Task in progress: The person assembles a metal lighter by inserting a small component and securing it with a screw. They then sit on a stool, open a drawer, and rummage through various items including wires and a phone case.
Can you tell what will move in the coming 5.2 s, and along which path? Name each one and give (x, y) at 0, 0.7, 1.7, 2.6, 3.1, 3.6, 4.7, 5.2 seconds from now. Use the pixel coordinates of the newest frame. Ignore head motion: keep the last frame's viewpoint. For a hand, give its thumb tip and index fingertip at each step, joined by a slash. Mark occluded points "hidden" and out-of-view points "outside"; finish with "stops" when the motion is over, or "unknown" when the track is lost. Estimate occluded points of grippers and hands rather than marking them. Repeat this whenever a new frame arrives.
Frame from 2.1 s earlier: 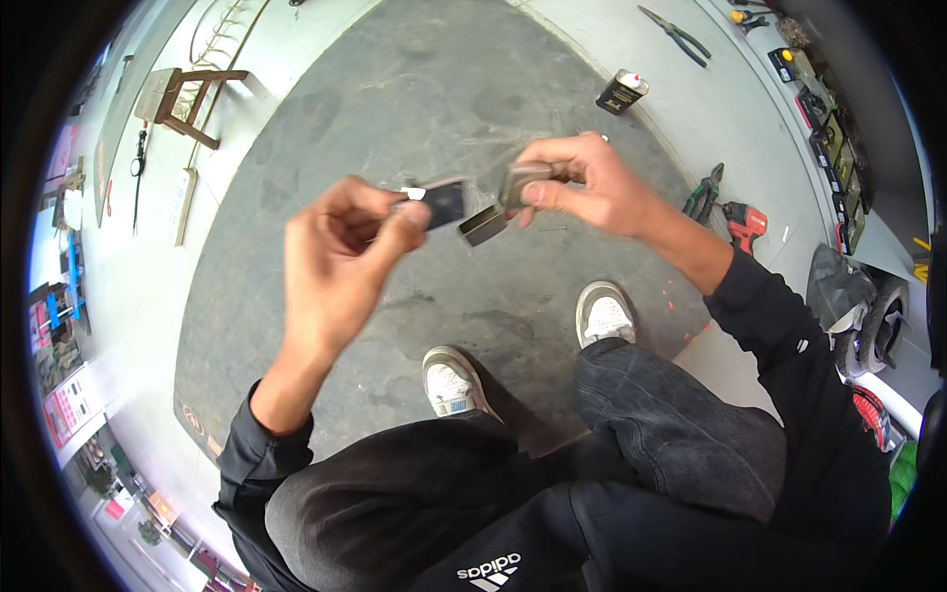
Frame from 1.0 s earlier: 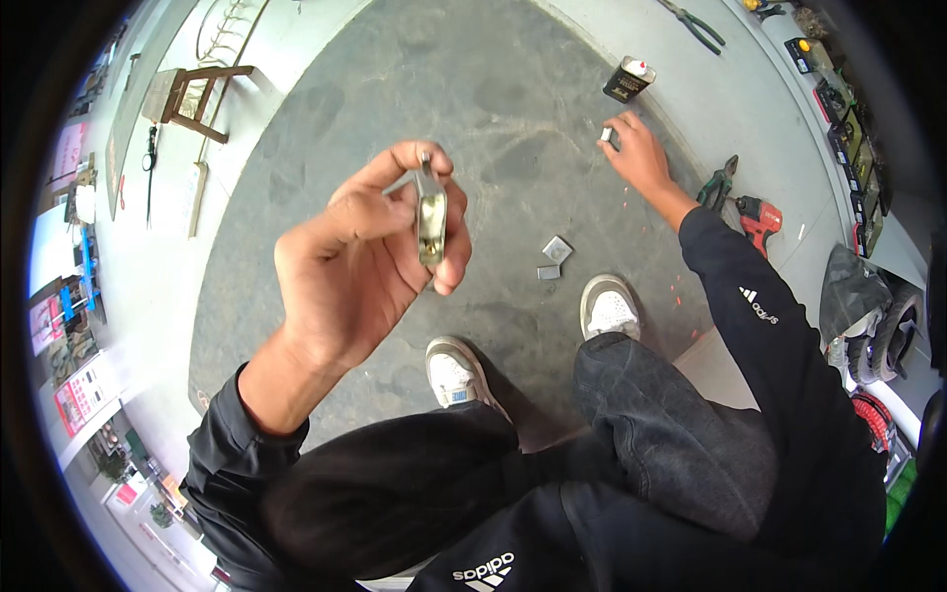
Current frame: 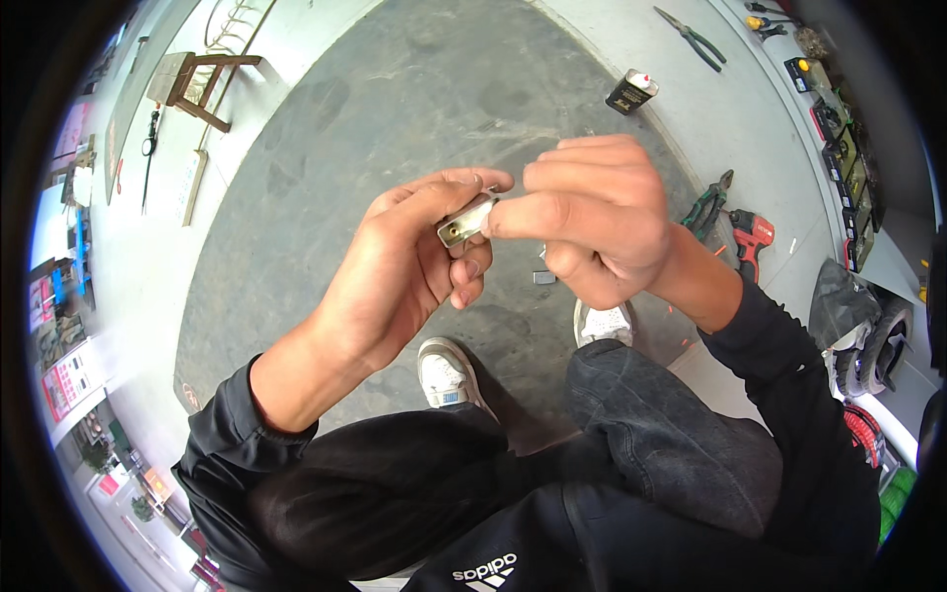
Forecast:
metal lighter insert: (465, 223) (449, 216) (452, 227) (446, 233) (441, 228) (460, 221) (464, 224) (472, 240)
white felt pad: (476, 219) (460, 208) (458, 230) (447, 232) (441, 225) (466, 221) (468, 217) (478, 239)
left hand: (458, 175)/(507, 192) (445, 176)/(480, 186) (447, 190)/(482, 207) (446, 190)/(476, 208) (442, 185)/(473, 209) (457, 185)/(486, 198) (454, 213)/(482, 245) (463, 266)/(499, 232)
right hand: (546, 234)/(502, 225) (522, 232)/(477, 213) (464, 251)/(477, 221) (465, 230)/(466, 218) (466, 221)/(471, 213) (468, 230)/(457, 171) (476, 239)/(487, 216) (482, 246)/(493, 242)

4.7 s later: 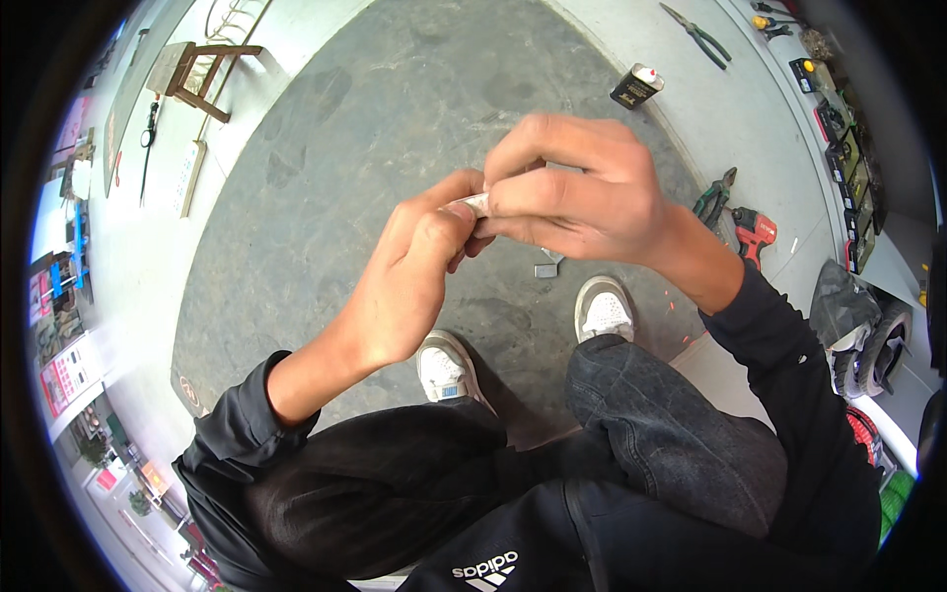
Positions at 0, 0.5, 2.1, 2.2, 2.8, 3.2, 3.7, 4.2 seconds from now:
metal lighter insert: (471, 212) (479, 228) (462, 191) (463, 190) (475, 253) (493, 251) (463, 250) (461, 259)
white felt pad: (475, 204) (487, 227) (470, 177) (469, 177) (483, 240) (496, 243) (478, 246) (480, 257)
flint spring with brass screw: hidden hidden hidden hidden hidden (559, 217) (515, 205) (507, 225)
left hand: (461, 200)/(488, 235) (470, 254)/(506, 221) (479, 215)/(458, 192) (478, 215)/(457, 193) (471, 264)/(472, 255) (481, 269)/(480, 250) (447, 277)/(463, 248) (443, 282)/(462, 256)
right hand: (483, 228)/(495, 203) (489, 234)/(502, 230) (472, 198)/(490, 177) (475, 201)/(490, 178) (569, 224)/(573, 211) (562, 218)/(568, 213) (556, 208)/(551, 194) (547, 224)/(544, 216)

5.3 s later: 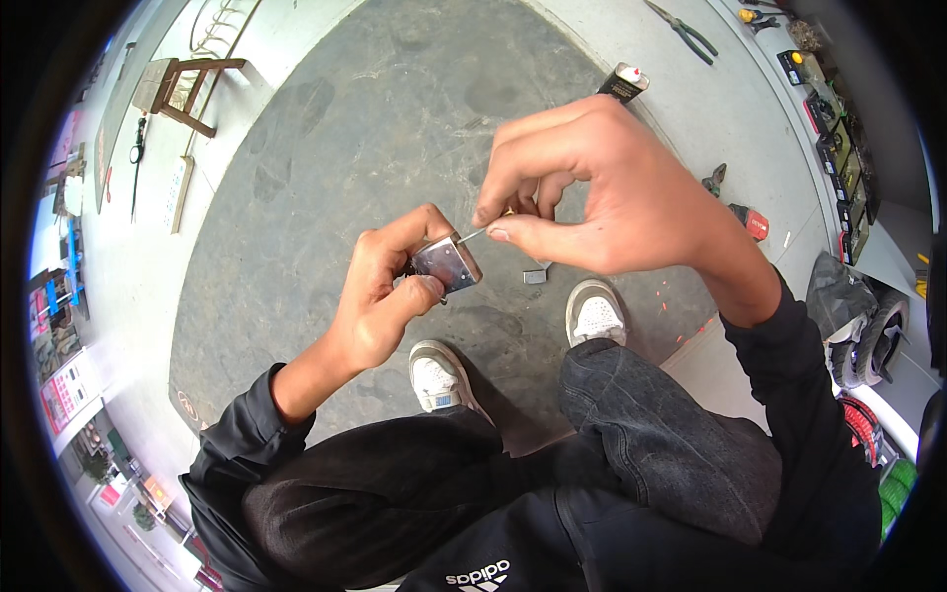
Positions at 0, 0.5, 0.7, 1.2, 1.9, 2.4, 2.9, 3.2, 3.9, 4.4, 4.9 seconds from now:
metal lighter insert: (444, 268) (444, 262) (443, 259) (447, 249) (445, 245) (447, 247) (442, 260) (438, 259) (440, 263) (439, 267) (436, 257)
flint spring with brass screw: (476, 234) (476, 222) (478, 216) (482, 201) (472, 199) (457, 212) (452, 225) (450, 224) (450, 231) (451, 236) (441, 221)
left hand: (431, 292)/(447, 272) (430, 286)/(448, 266) (429, 276)/(448, 261) (438, 268)/(454, 254) (435, 260)/(451, 248) (436, 263)/(451, 248) (420, 283)/(464, 236) (415, 281)/(465, 230) (419, 287)/(468, 238) (421, 293)/(466, 247) (421, 282)/(465, 229)
right hand: (509, 226)/(506, 217) (501, 219)/(504, 202) (501, 217)/(504, 204) (485, 223)/(490, 206) (489, 190)/(478, 172) (471, 207)/(465, 193) (458, 227)/(462, 222) (460, 221)/(465, 216) (456, 230)/(464, 228) (457, 231)/(454, 232) (456, 224)/(449, 216)

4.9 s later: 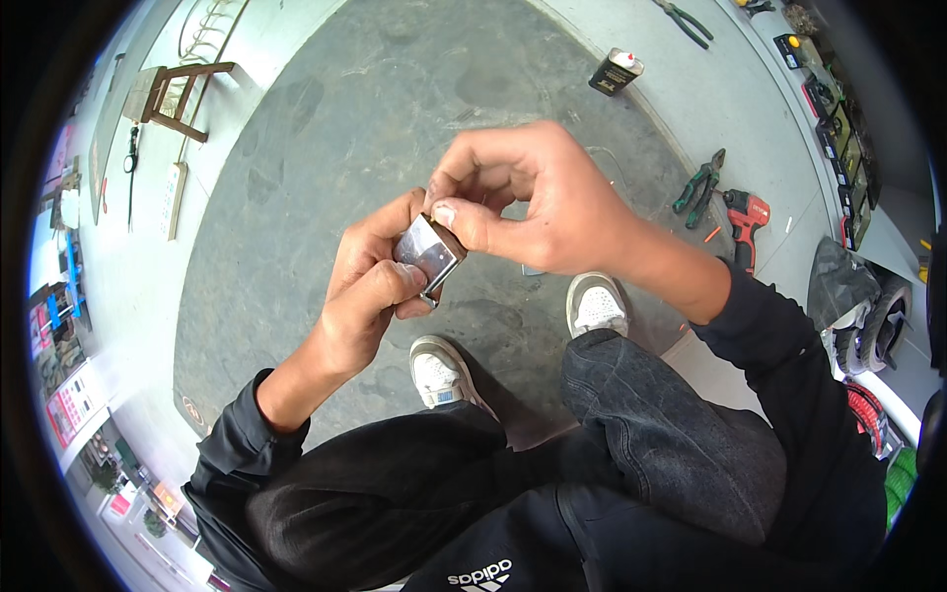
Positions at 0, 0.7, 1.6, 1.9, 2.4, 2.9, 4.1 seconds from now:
metal lighter insert: (428, 253) (431, 240) (445, 235) (450, 219) (428, 222) (430, 226) (442, 187)
flint spring with brass screw: (431, 216) hidden hidden hidden (444, 186) (443, 188) (467, 160)
left hand: (412, 280)/(457, 223) (425, 264)/(431, 236) (428, 267)/(435, 217) (417, 247)/(422, 213) (416, 250)/(421, 217) (419, 253)/(423, 219) (447, 218)/(433, 174)
right hand: (445, 219)/(439, 211) (440, 202)/(461, 196) (430, 184)/(470, 215) (424, 169)/(475, 221) (461, 189)/(467, 181) (452, 190)/(470, 191) (493, 163)/(483, 153)

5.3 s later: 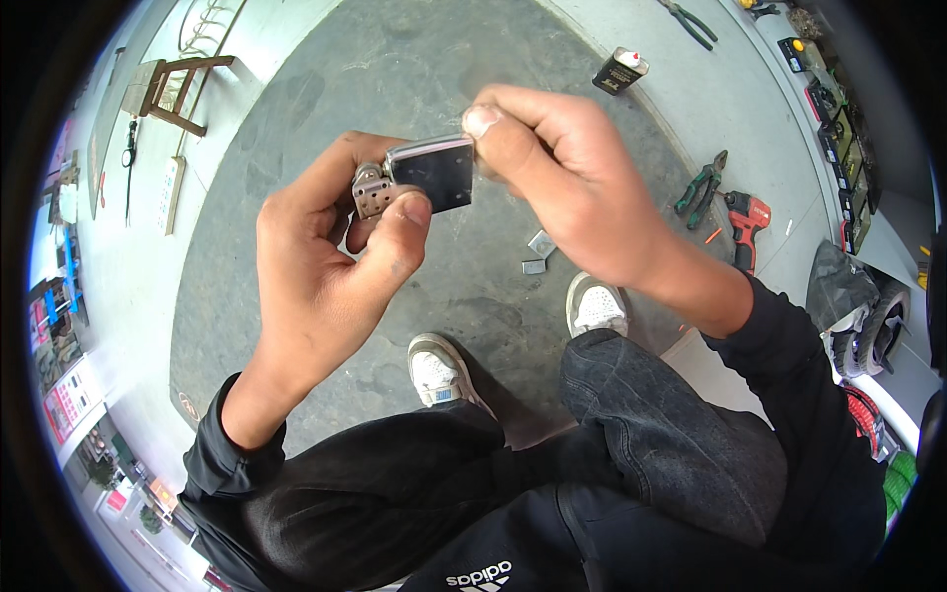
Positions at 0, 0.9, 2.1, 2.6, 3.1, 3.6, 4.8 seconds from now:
metal lighter insert: (419, 176) (394, 184) (410, 231) (406, 237) (406, 232) (377, 172) (401, 158)
left hand: (419, 201)/(416, 174) (412, 194)/(411, 171) (449, 234)/(408, 210) (434, 239)/(403, 222) (430, 234)/(403, 212) (379, 184)/(400, 178) (366, 165)/(401, 118)
right hand: (464, 124)/(491, 178) (470, 173)/(433, 111) (457, 243)/(392, 158) (459, 254)/(371, 153) (455, 250)/(378, 130) (457, 153)/(442, 90) (466, 145)/(463, 143)

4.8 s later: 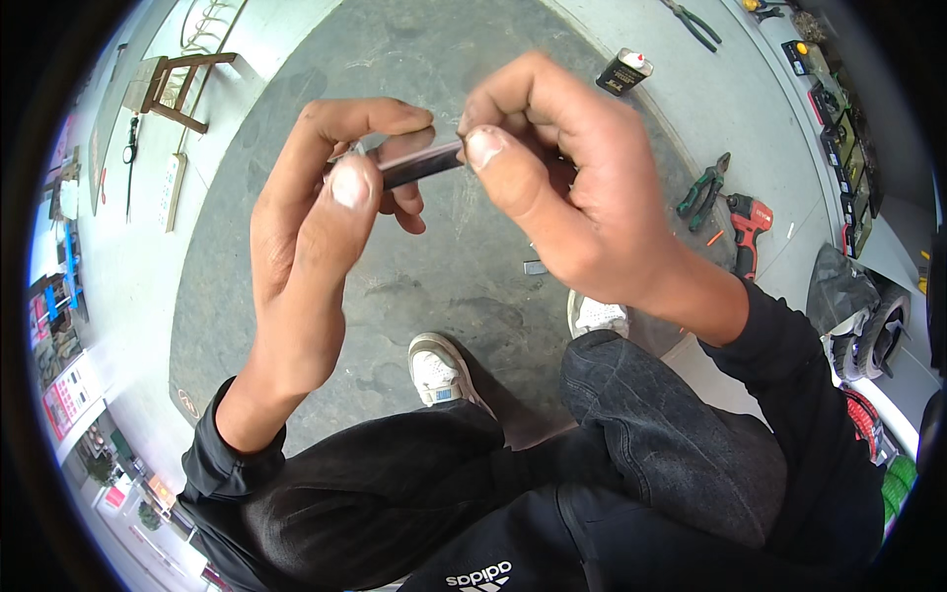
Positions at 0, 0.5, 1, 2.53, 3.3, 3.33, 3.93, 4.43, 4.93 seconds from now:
metal lighter insert: (408, 157) (407, 165) (417, 184) (404, 178) (406, 185) (408, 184) (439, 170) (446, 242) (481, 244)
left hand: (373, 163)/(408, 116) (417, 193)/(405, 128) (439, 228)/(444, 159) (421, 276)/(318, 100) (426, 271)/(336, 107) (429, 275)/(337, 115) (399, 248)/(388, 274) (451, 279)/(441, 298) (481, 286)/(475, 294)
right hand: (475, 145)/(471, 142) (467, 146)/(476, 146) (461, 143)/(471, 155) (504, 134)/(498, 102) (492, 156)/(484, 135) (489, 158)/(484, 137) (477, 145)/(464, 175) (500, 183)/(495, 204) (525, 194)/(513, 212)

